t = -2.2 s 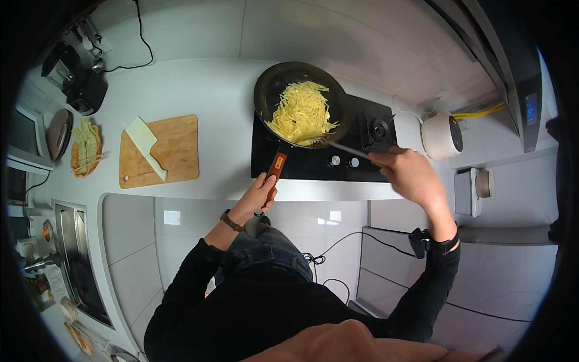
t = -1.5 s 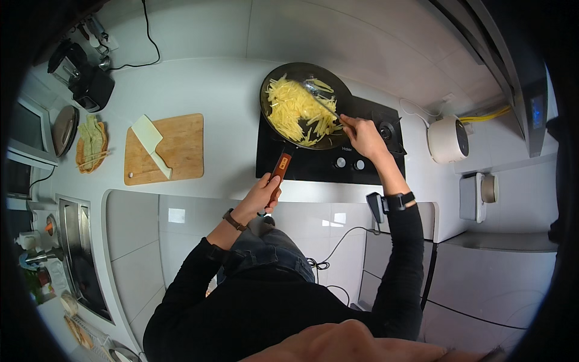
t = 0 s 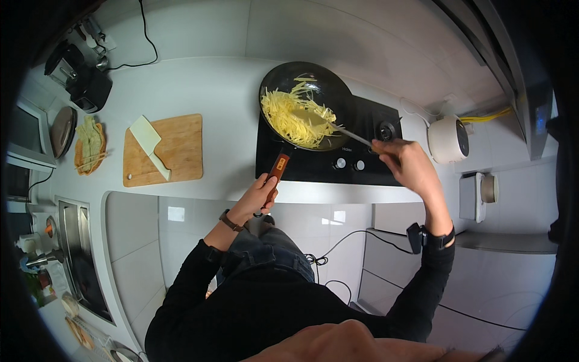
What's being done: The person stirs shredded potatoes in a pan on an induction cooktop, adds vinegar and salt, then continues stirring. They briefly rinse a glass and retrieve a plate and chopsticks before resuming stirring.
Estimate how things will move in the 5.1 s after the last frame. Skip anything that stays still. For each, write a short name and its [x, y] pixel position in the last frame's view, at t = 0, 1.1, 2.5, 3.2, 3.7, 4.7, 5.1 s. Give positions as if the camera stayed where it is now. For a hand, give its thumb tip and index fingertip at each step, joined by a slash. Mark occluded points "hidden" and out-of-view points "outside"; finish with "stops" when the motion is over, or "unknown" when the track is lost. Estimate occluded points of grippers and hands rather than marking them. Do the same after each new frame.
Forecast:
metal spatula with wooden handle: [346, 133] [343, 133] [328, 127] [336, 115] [330, 119] [340, 145] [339, 108]
right hand: [381, 155]/[373, 143] [382, 156]/[370, 141] [356, 150]/[350, 138] [359, 130]/[354, 119] [354, 144]/[348, 131] [371, 168]/[361, 154] [357, 130]/[352, 118]

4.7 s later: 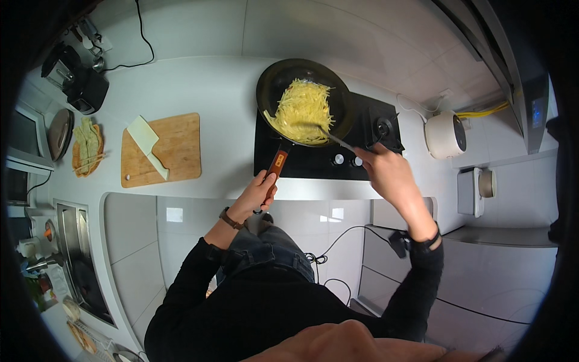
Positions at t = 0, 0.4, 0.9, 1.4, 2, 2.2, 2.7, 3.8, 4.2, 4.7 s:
metal spatula with wooden handle: [338, 141] [337, 104] [358, 143] [340, 99] [325, 141] [332, 114] [336, 106] [331, 126] [322, 111] [327, 118]
right hand: [370, 164]/[360, 150] [355, 127]/[350, 115] [390, 160]/[380, 148] [358, 124]/[355, 113] [357, 160]/[347, 147] [356, 136]/[351, 125] [360, 117]/[354, 113] [359, 153]/[352, 138] [348, 138]/[341, 124] [355, 144]/[348, 130]

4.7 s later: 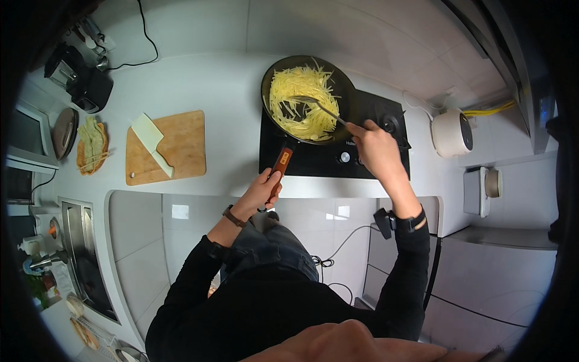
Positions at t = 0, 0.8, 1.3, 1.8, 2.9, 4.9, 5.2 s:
metal spatula with wooden handle: [332, 115] [339, 116] [330, 129] [338, 129] [367, 130] [347, 114] [332, 130]
right hand: [360, 142]/[353, 127] [363, 143]/[356, 129] [366, 156]/[355, 142] [372, 156]/[363, 141] [404, 156]/[393, 142] [373, 132]/[366, 119] [364, 157]/[355, 140]

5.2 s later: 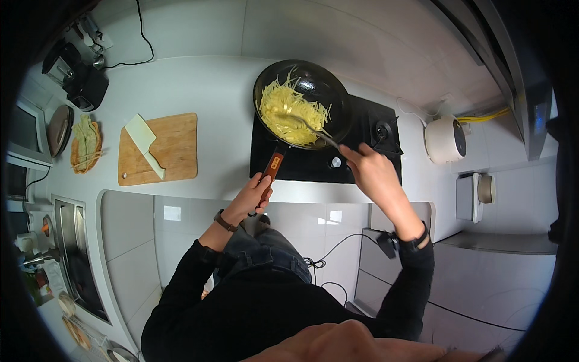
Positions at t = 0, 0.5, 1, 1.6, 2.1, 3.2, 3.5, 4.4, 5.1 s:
metal spatula with wooden handle: [323, 136] [329, 100] [359, 134] [349, 107] [364, 138] [325, 142] [342, 108] [330, 151] [310, 107]
right hand: [355, 162]/[346, 146] [346, 120]/[345, 109] [390, 157]/[376, 143] [367, 135]/[362, 119] [409, 156]/[395, 144] [367, 166]/[356, 152] [375, 133]/[369, 120] [371, 179]/[360, 162] [342, 132]/[335, 116]

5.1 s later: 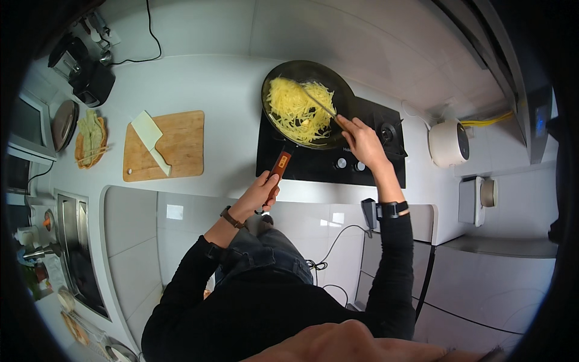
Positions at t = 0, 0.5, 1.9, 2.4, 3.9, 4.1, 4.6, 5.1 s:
metal spatula with wooden handle: [321, 106] [352, 150] [339, 159] hidden [327, 142] stops
clear drinking glass: hidden hidden hidden [45, 292] [63, 267] [71, 256] [315, 117] [296, 86]
left hand: [276, 175]/[280, 182] [277, 175]/[276, 185] [219, 188]/[228, 182] [115, 255]/[123, 239] [82, 271]/[79, 268] [103, 253]/[85, 238] [173, 208]/[161, 186] [170, 204]/[157, 183]
right hand: [349, 132]/[343, 117] [384, 174]/[373, 158] [354, 183]/[354, 153] [119, 274]/[103, 260] [89, 273]/[75, 239] [115, 243]/[115, 203] [331, 132]/[332, 99] [309, 102]/[308, 77]

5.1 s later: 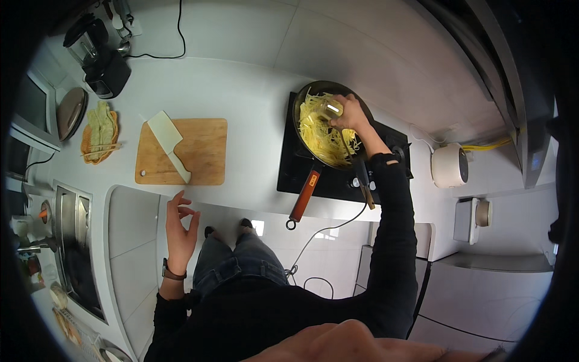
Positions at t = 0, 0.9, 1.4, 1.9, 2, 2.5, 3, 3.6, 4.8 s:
metal spatula with wooden handle: [356, 170] [356, 170] [356, 170] [356, 170] [356, 170] [356, 170] [356, 170] [350, 152] [350, 139]
clear drinking glass: [331, 110] [380, 133] [233, 235] [51, 276] [50, 272] [50, 252] hidden hidden hidden
left hand: [196, 215]/[184, 192] [213, 212]/[206, 192] [190, 240]/[177, 205] [71, 259]/[61, 262] [61, 259]/[57, 267] [57, 246]/[54, 259] [63, 269]/[64, 273] [271, 209]/[276, 205] [303, 191]/[309, 200]
right hand: [333, 123]/[334, 98] [391, 139]/[381, 119] [290, 216]/[308, 164] [95, 269]/[73, 236] [100, 266]/[84, 236] [118, 253]/[111, 223] [149, 226]/[153, 210] [359, 183]/[365, 161] [366, 163]/[364, 150]

